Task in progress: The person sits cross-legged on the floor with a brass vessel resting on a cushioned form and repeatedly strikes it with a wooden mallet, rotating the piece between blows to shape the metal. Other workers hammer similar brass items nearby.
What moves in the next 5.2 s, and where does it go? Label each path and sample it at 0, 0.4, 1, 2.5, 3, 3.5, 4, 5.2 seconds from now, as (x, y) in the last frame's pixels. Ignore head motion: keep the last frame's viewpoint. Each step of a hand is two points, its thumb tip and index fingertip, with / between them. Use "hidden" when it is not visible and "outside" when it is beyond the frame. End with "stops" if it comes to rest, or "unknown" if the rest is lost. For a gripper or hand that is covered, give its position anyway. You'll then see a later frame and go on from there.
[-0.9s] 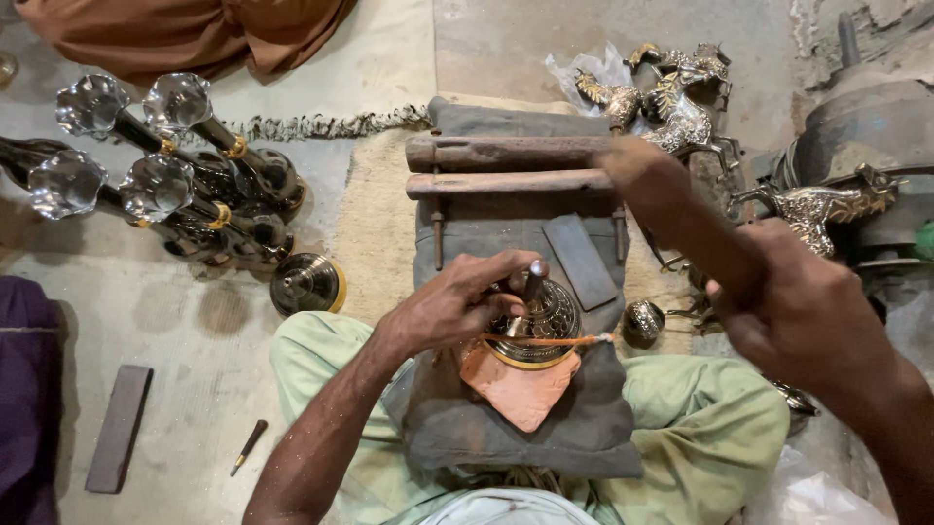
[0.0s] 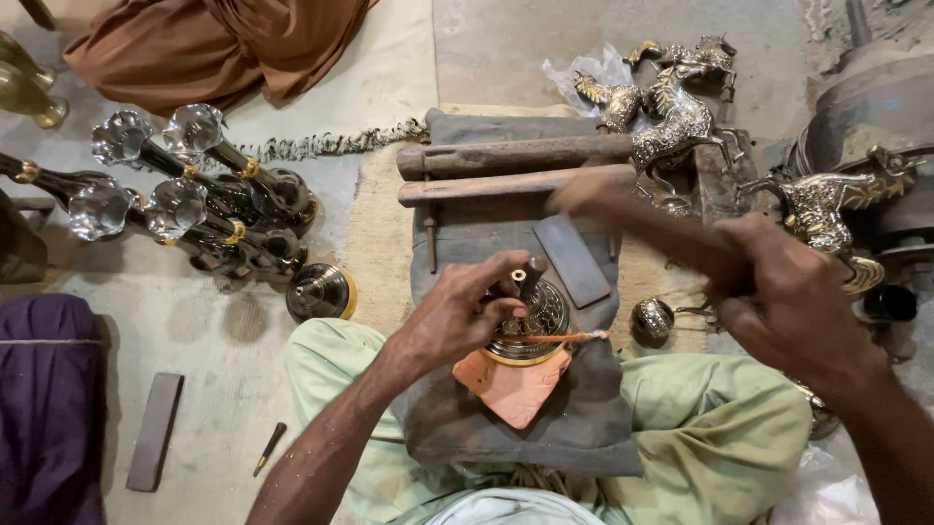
wooden mallet stick: (660, 230) (639, 227) (668, 275) (697, 392) (666, 287) (704, 188) (599, 245) (607, 258)
small dark metal chisel: (531, 276) (525, 279) (529, 280) (391, 307) (544, 295) (555, 295) (552, 298) (547, 288)
left hand: (509, 301)/(533, 257) (501, 303)/(531, 259) (521, 309)/(535, 262) (426, 334)/(397, 293) (535, 324)/(553, 274) (529, 317)/(555, 273) (530, 321)/(553, 279) (531, 317)/(549, 271)
right hand: (725, 288)/(724, 227) (724, 284)/(710, 225) (699, 331)/(728, 280) (673, 418)/(680, 400) (677, 353)/(694, 308) (636, 289)/(653, 284) (667, 316)/(661, 285) (685, 322)/(679, 284)

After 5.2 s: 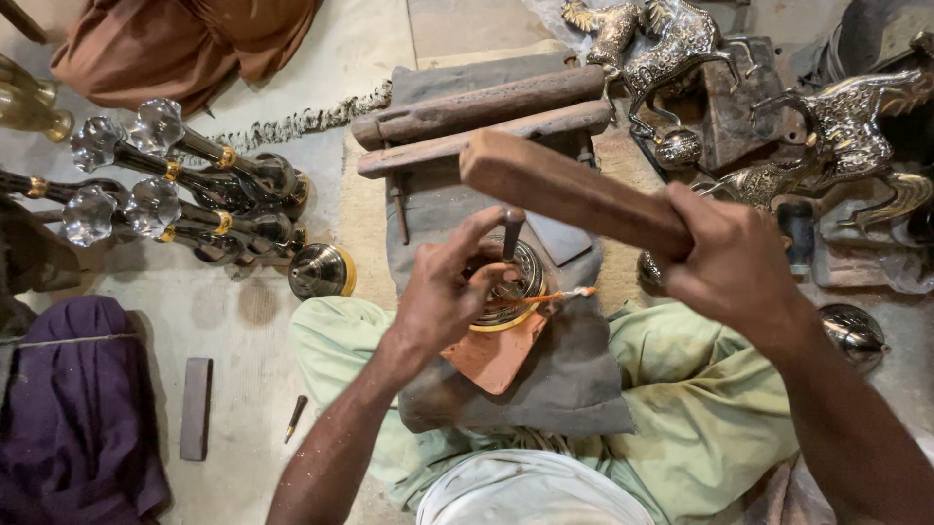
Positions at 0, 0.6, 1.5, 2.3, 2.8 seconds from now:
wooden mallet stick: (579, 195) (542, 192) (564, 176) (590, 170) (637, 75)
left hand: (499, 267)/(509, 216) (484, 268)/(507, 202) (488, 264)/(513, 201) (509, 258)/(508, 198) (501, 257)/(510, 191)
right hand: (669, 257)/(659, 215) (656, 210)/(647, 200) (670, 246)/(661, 199) (679, 205)/(669, 176) (610, 201)/(634, 175)

